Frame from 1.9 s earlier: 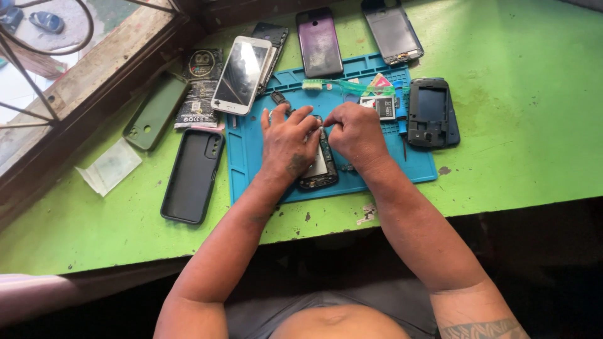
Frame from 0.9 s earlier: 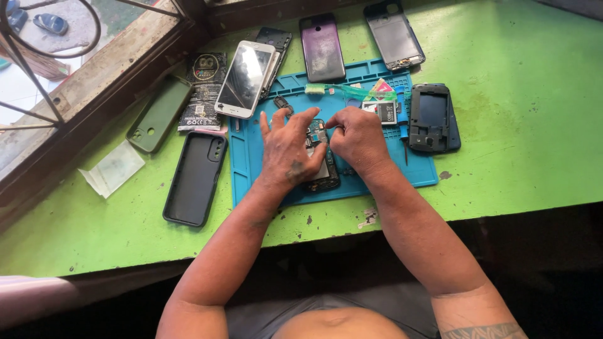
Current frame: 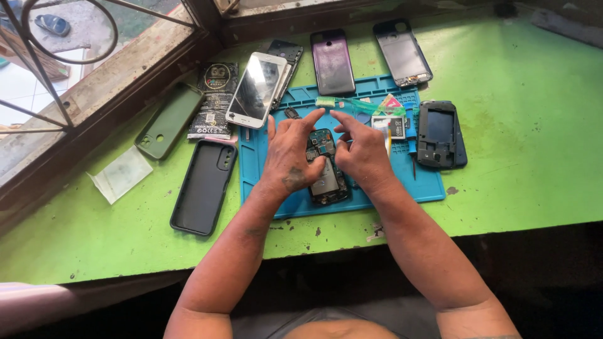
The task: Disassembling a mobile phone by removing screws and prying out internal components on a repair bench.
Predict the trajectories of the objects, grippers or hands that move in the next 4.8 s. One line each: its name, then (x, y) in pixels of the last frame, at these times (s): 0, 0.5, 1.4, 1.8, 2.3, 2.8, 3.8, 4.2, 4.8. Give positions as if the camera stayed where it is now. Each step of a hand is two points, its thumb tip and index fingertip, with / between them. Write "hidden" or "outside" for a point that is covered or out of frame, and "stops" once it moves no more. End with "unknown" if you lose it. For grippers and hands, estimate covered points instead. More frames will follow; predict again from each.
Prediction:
left hand: (321, 161)/(321, 109) (322, 156)/(318, 106) (313, 137)/(314, 116) (313, 137)/(318, 122) (320, 138)/(323, 130) (321, 140)/(323, 130) (315, 144)/(317, 119) (315, 143)/(315, 114) (314, 146)/(315, 112)
right hand: (342, 140)/(332, 111) (332, 145)/(337, 101) (326, 147)/(331, 101) (326, 152)/(328, 103) (325, 159)/(324, 110) (326, 159)/(323, 111) (324, 158)/(320, 111) (319, 150)/(309, 115) (322, 151)/(307, 132)

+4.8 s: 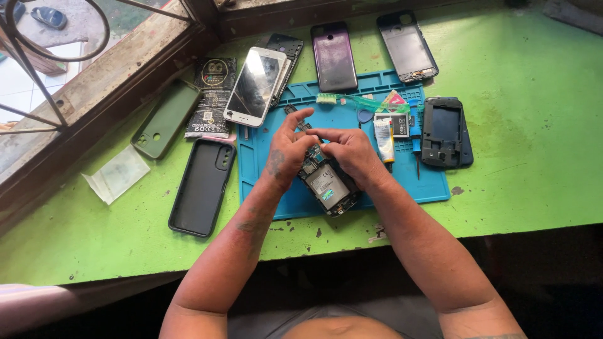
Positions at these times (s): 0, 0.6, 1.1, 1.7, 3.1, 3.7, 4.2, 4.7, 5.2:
left hand: (315, 143)/(315, 108) (315, 146)/(314, 109) (315, 144)/(313, 105) (313, 144)/(312, 104) (312, 145)/(310, 102) stops
right hand: (323, 149)/(307, 129) (323, 150)/(307, 133) (324, 149)/(306, 127) (329, 154)/(311, 122) (323, 158)/(312, 114) (323, 159)/(313, 114) stops

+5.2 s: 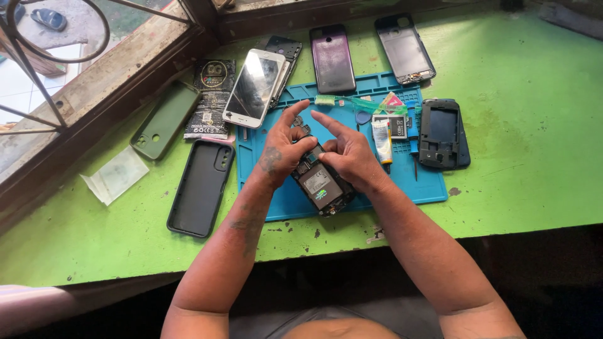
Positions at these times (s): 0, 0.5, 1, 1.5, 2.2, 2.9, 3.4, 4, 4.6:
left hand: (312, 140)/(307, 101) (313, 140)/(310, 101) (313, 145)/(310, 100) (313, 149)/(311, 101) (313, 145)/(310, 104) (312, 146)/(309, 103) (310, 128)/(304, 106) (326, 140)/(319, 140) (328, 141)/(321, 143)
right hand: (324, 156)/(315, 113) (324, 155)/(317, 111) (323, 149)/(314, 113) (322, 153)/(308, 123) (322, 156)/(313, 115) (318, 159)/(310, 115) (327, 147)/(328, 102) (330, 137)/(329, 102) (332, 138)/(330, 104)

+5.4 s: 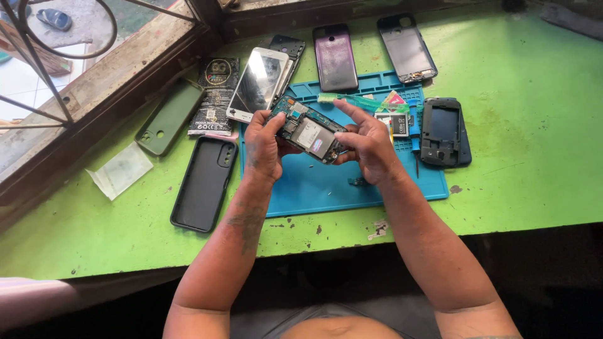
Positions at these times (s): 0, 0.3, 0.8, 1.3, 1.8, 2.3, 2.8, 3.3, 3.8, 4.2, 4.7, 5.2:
opened black phone with exposed circuit board: (311, 130) (316, 126) (325, 124) (326, 134) (325, 138) (324, 141) (325, 145) (324, 146) (324, 146) (323, 145) (323, 144) (322, 128)
left hand: (280, 112)/(279, 116) (284, 116)/(285, 120) (293, 124)/(291, 104) (310, 151)/(293, 105) (313, 166)/(298, 118) (312, 168)/(295, 126) (315, 171)/(298, 130) (318, 173)/(301, 131) (321, 171)/(306, 130) (323, 170)/(308, 124) (321, 168)/(309, 126) (304, 134)/(273, 92)
right hand: (338, 136)/(337, 102) (346, 129)/(347, 95) (357, 120)/(359, 87) (354, 127)/(356, 86) (351, 130)/(354, 84) (347, 132)/(339, 98) (350, 135)/(341, 99) (348, 133)/(339, 99) (350, 133)/(343, 99) (348, 133)/(343, 95) (347, 133)/(344, 93) (343, 125)/(348, 90)

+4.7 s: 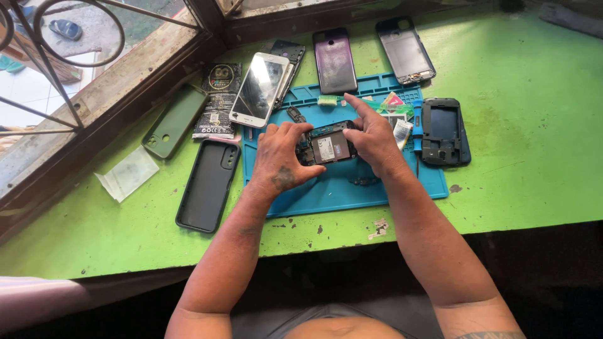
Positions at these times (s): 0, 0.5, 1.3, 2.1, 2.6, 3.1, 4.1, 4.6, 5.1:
opened black phone with exposed circuit board: (324, 145) (323, 130) (317, 150) (319, 150) (321, 150) (319, 153) (316, 136) stops
left hand: (323, 169)/(310, 128) (306, 135)/(275, 95) (307, 134)/(307, 119) (311, 134)/(312, 116) (317, 138)/(316, 115) (310, 137)/(312, 117) (297, 124)/(291, 104) stops
right hand: (347, 134)/(345, 95) (344, 127)/(348, 92) (326, 131)/(322, 118) (315, 123)/(312, 117) (316, 122)/(314, 118) (310, 130)/(320, 135) (347, 116)/(335, 94) (344, 125)/(331, 112) (342, 126)/(331, 115)

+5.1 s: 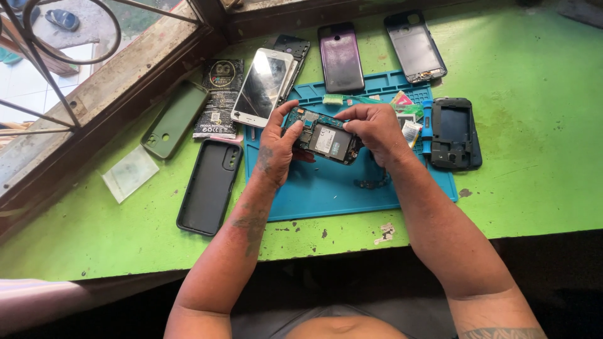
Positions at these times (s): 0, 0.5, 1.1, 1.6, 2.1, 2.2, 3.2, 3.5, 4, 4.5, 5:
opened black phone with exposed circuit board: (321, 135) (321, 135) (319, 136) (319, 136) (319, 135) (319, 136) (316, 158) (320, 152) (319, 161) (320, 165) (322, 166)
left hand: (300, 123)/(298, 102) (297, 120)/(296, 101) (313, 132)/(298, 100) (314, 134)/(297, 101) (311, 134)/(294, 101) (312, 134)/(295, 101) (314, 158)/(293, 136) (316, 147)/(295, 133) (317, 159)/(296, 146) (319, 160)/(298, 148) (350, 171)/(341, 154)
right hand: (348, 126)/(336, 115) (346, 126)/(336, 116) (343, 127)/(336, 118) (339, 127)/(334, 118) (339, 123)/(335, 114) (339, 124)/(335, 115) (333, 143)/(326, 137) (336, 133)/(328, 127) (337, 139)/(327, 136) (349, 122)/(335, 114) (390, 146)/(385, 142)

